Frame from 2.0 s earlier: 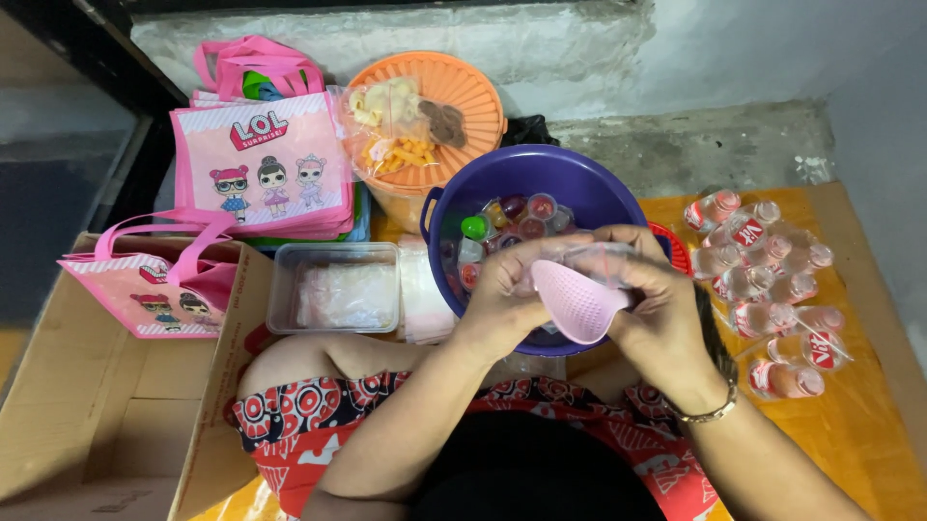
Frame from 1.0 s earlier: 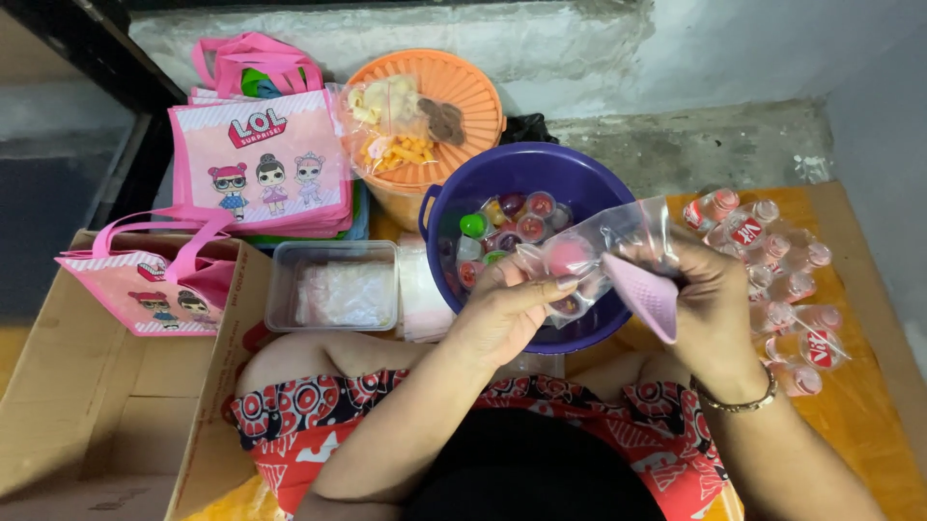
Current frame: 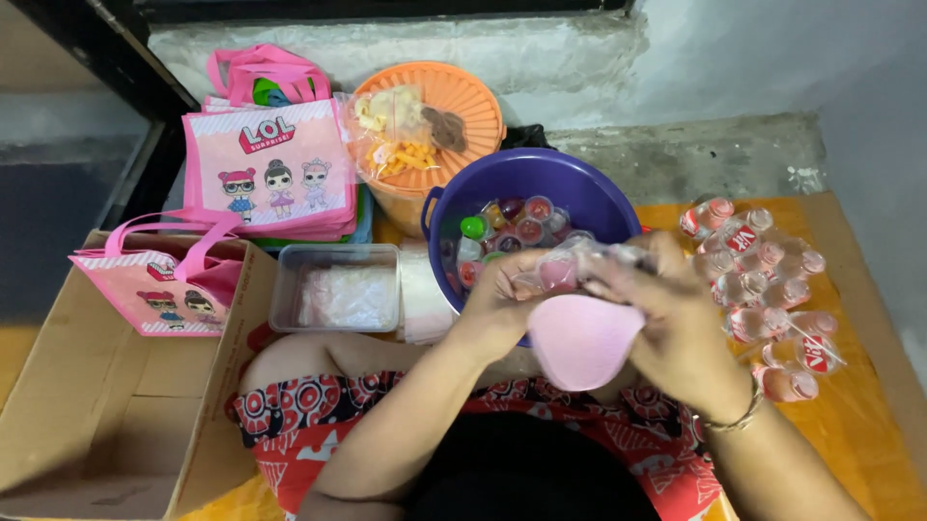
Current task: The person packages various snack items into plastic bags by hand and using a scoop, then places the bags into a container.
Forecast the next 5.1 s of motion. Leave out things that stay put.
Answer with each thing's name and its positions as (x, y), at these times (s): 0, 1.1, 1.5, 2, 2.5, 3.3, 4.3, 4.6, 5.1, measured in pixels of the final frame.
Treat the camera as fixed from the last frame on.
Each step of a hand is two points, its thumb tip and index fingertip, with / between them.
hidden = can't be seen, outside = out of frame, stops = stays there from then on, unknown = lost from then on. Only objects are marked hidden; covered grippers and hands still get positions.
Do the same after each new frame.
pink plastic scoop: (584, 337) (788, 424) (777, 410) (664, 298) (568, 227) (495, 226) (578, 210) (582, 241) (587, 250)
clear zip bag with jelly cups: (582, 266) (656, 359) (641, 370) (564, 315) (454, 248) (438, 241) (457, 256) (489, 272) (512, 277)
green jelly cup: (472, 227) (472, 227) (472, 227) (472, 227) (472, 227) (472, 227) (549, 208) (561, 240) (576, 254)
left hand: (576, 303)/(574, 271) (611, 391)/(621, 340) (599, 411)/(607, 355) (530, 338)/(529, 296) (419, 280)/(414, 260) (388, 259)/(408, 249) (415, 295)/(417, 246) (442, 300)/(453, 258) (470, 292)/(472, 244)
right hand: (589, 296)/(585, 265) (708, 392)/(710, 385) (695, 405)/(706, 383) (633, 325)/(636, 308) (618, 241)/(611, 233) (531, 226)/(521, 213) (650, 211)/(620, 191) (647, 239)/(622, 217) (656, 244)/(625, 230)

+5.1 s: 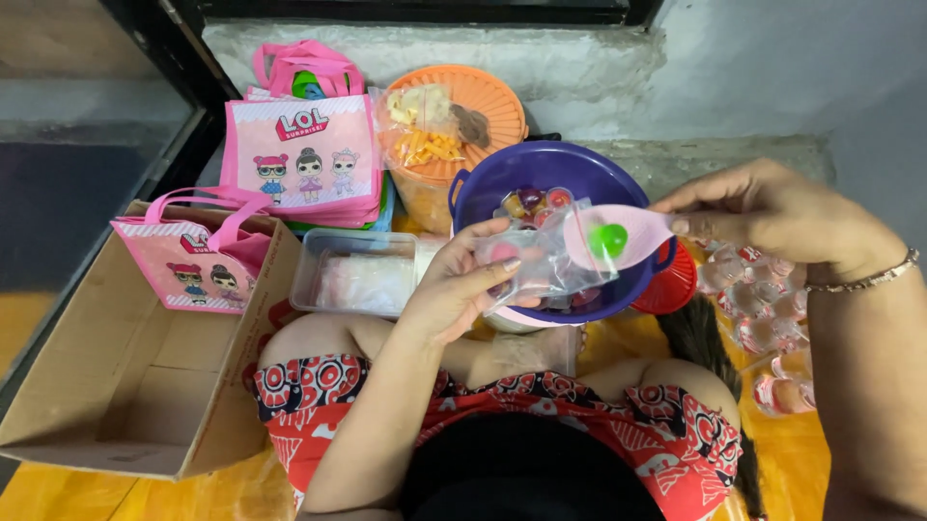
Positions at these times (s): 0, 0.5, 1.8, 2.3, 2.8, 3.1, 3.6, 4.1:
pink plastic scoop: (618, 236) (609, 247) (657, 183) (555, 217) (525, 241) (515, 249) (518, 235) (584, 202)
clear zip bag with jelly cups: (545, 258) (559, 251) (511, 233) (457, 235) (453, 243) (463, 248) (451, 247) (475, 248)
green jelly cup: (607, 240) (603, 248) (497, 254) (446, 259) (453, 267) (455, 270) (446, 270) (462, 266)
left hand: (505, 269)/(507, 225) (524, 261)/(528, 223) (474, 274)/(474, 230) (426, 265)/(425, 233) (429, 271)/(430, 239) (435, 275)/(431, 250) (426, 275)/(414, 261) (436, 274)/(437, 234)
right hand: (687, 231)/(657, 217) (682, 240)/(655, 227) (729, 218)/(722, 186) (597, 227)/(593, 211) (569, 236)/(559, 227) (552, 248)/(544, 244) (556, 240)/(549, 227) (651, 215)/(626, 192)

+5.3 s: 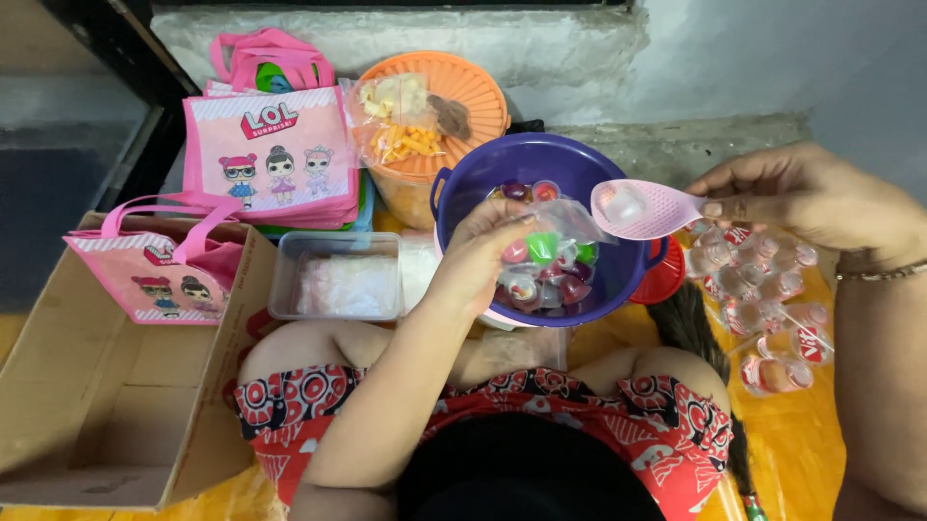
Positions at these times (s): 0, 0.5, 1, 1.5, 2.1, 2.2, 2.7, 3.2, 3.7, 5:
pink plastic scoop: (643, 208) (618, 236) (614, 236) (632, 219) (625, 221) (624, 222) (613, 217) (593, 196) (581, 191) (563, 216)
clear zip bag with jelly cups: (553, 234) (530, 246) (526, 237) (535, 237) (538, 237) (540, 237) (536, 245) (523, 252) (522, 254) (518, 260)
green jelly cup: (542, 247) (517, 251) (512, 251) (516, 255) (518, 256) (518, 257) (515, 261) (504, 269) (504, 270) hidden
whitish clear jelly cup: (620, 203) (598, 230) (592, 232) (609, 215) (603, 217) (601, 218) (590, 211) (569, 190) (558, 187) hidden
left hand: (525, 224)/(527, 209) (511, 228)/(531, 216) (531, 220)/(532, 217) (531, 222)/(544, 208) (537, 215)/(534, 208) (535, 215)/(535, 207) (524, 219)/(528, 216) (513, 229)/(525, 221) (507, 234)/(519, 222) (507, 244)/(506, 243)
right hand: (720, 214)/(690, 200) (680, 239)/(657, 225) (673, 238)/(653, 230) (704, 223)/(680, 207) (698, 222)/(674, 207) (698, 222)/(673, 206) (689, 215)/(660, 203) (662, 196)/(638, 190) (650, 188)/(628, 180) (625, 198)/(608, 200)

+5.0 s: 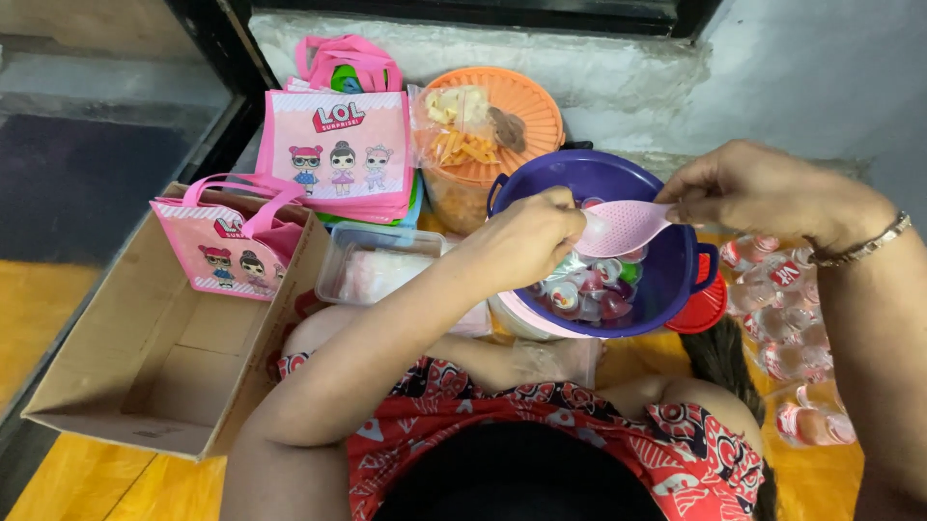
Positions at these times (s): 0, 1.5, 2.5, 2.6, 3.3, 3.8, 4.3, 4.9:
pink plastic scoop: (618, 227) (588, 179) (829, 238) (809, 250) (715, 417) (748, 444) (772, 476) outside
clear zip bag with jelly cups: (571, 263) (590, 263) (675, 332) (669, 346) (702, 400) (721, 439) (724, 451) (711, 475)
green jelly cup: hidden hidden (643, 336) (662, 368) (700, 442) (722, 454) (734, 461) (728, 500)
whitish clear jelly cup: hidden hidden hidden hidden (674, 398) (696, 439) (702, 450) (681, 461)
left hand: (562, 246)/(561, 245) (574, 255)/(565, 255) (652, 371)/(669, 313) (648, 367)/(665, 331) (721, 440)/(701, 410) (745, 492)/(731, 423) (739, 519)/(738, 435) (712, 508)/(719, 443)
right hand: (684, 216)/(666, 217) (611, 238)/(608, 233) (713, 318)/(715, 318) (712, 337)/(705, 324) (667, 456)/(700, 410) (702, 469)/(719, 434) (714, 478)/(729, 458) outside/(710, 478)

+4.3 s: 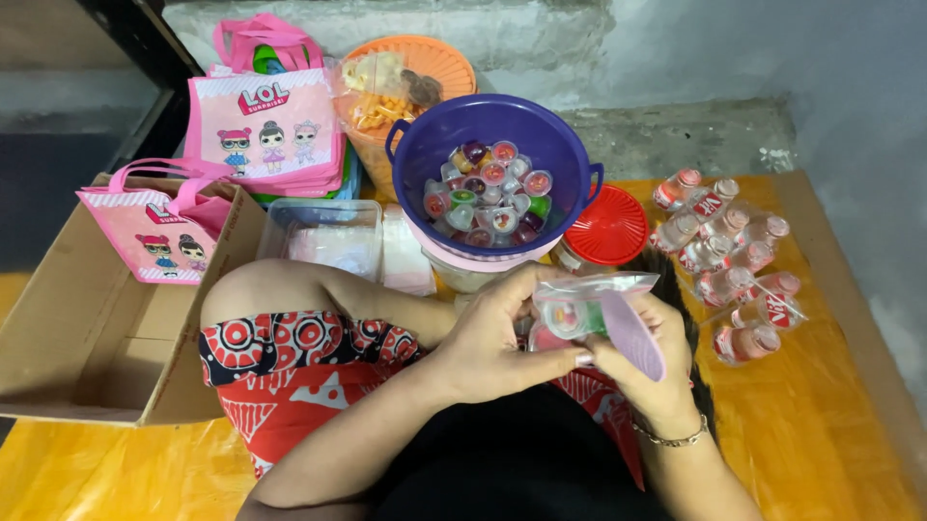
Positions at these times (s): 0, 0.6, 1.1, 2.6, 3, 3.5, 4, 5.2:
pink plastic scoop: (632, 334) (642, 388) (613, 337) (532, 266) (479, 227) (476, 204) (517, 208) (455, 224)
clear zip bag with jelly cups: (581, 311) (567, 331) (554, 340) (456, 249) (440, 270) (450, 258) (432, 270) (453, 276)
green jelly cup: (589, 318) (582, 349) (572, 356) (467, 258) (442, 276) (451, 283) (443, 276) (457, 278)
whitish clear jelly cup: (563, 314) (542, 323) (536, 332) (436, 246) (432, 253) (427, 263) (413, 272) (437, 270)
left hand: (581, 353)/(578, 284) (562, 353)/(569, 298) (559, 364)/(560, 317) (433, 266)/(440, 221) (434, 253)/(443, 249) (434, 296)/(448, 262) (432, 292)/(431, 262) (442, 294)/(449, 261)
right hand: (587, 347)/(596, 325) (566, 378)/(573, 338) (550, 387)/(567, 347) (478, 295)/(489, 257) (467, 262)/(478, 212) (455, 218)/(470, 226) (477, 235)/(491, 217) (483, 235)/(469, 221)

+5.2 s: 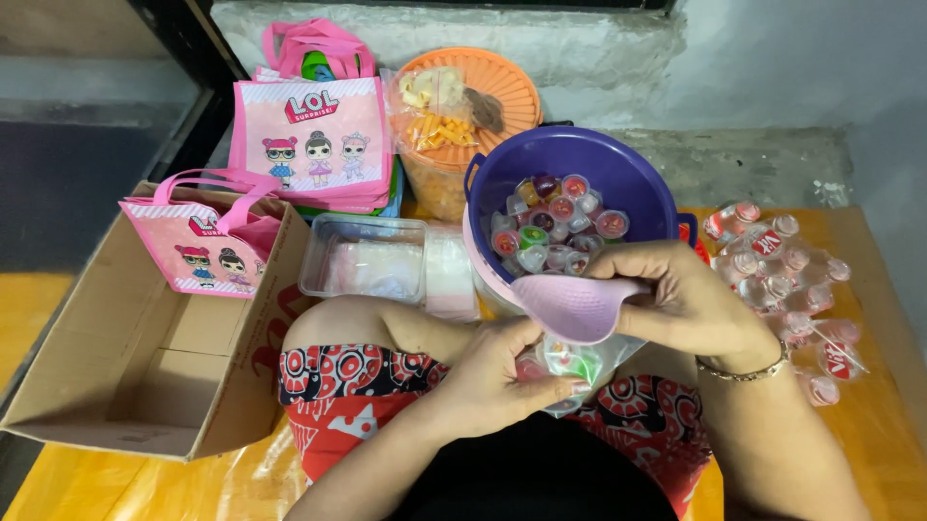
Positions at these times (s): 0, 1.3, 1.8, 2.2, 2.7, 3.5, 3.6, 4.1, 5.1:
pink plastic scoop: (577, 305) (591, 309) (554, 317) (562, 340) (559, 285) (603, 251) (584, 270) (581, 311) (517, 137)
clear zip bag with jelly cups: (578, 365) (553, 345) (540, 359) (522, 353) (509, 299) (509, 275) (510, 286) (512, 324) (488, 207)
green jelly cup: (584, 368) (576, 347) (564, 361) (541, 368) (529, 302) (513, 282) (521, 291) (526, 333) (511, 212)
whitish clear jelly cup: (559, 356) (546, 334) (531, 357) (512, 357) (498, 314) (485, 298) (495, 305) (501, 343) (484, 229)
left hand: (570, 387)/(573, 348) (561, 372)/(563, 316) (525, 308)/(540, 325) (501, 323)/(517, 318) (478, 275)/(490, 281) (462, 266)/(475, 269) (472, 274)/(484, 267) (496, 328)/(481, 327) (464, 204)/(454, 197)
right hand: (609, 321)/(594, 304) (628, 309)/(600, 297) (569, 308)/(564, 309) (574, 320)/(597, 325) (543, 282)/(556, 289) (552, 289)/(547, 217) (540, 275)/(542, 243) (553, 312)/(553, 312) (518, 170)/(512, 163)

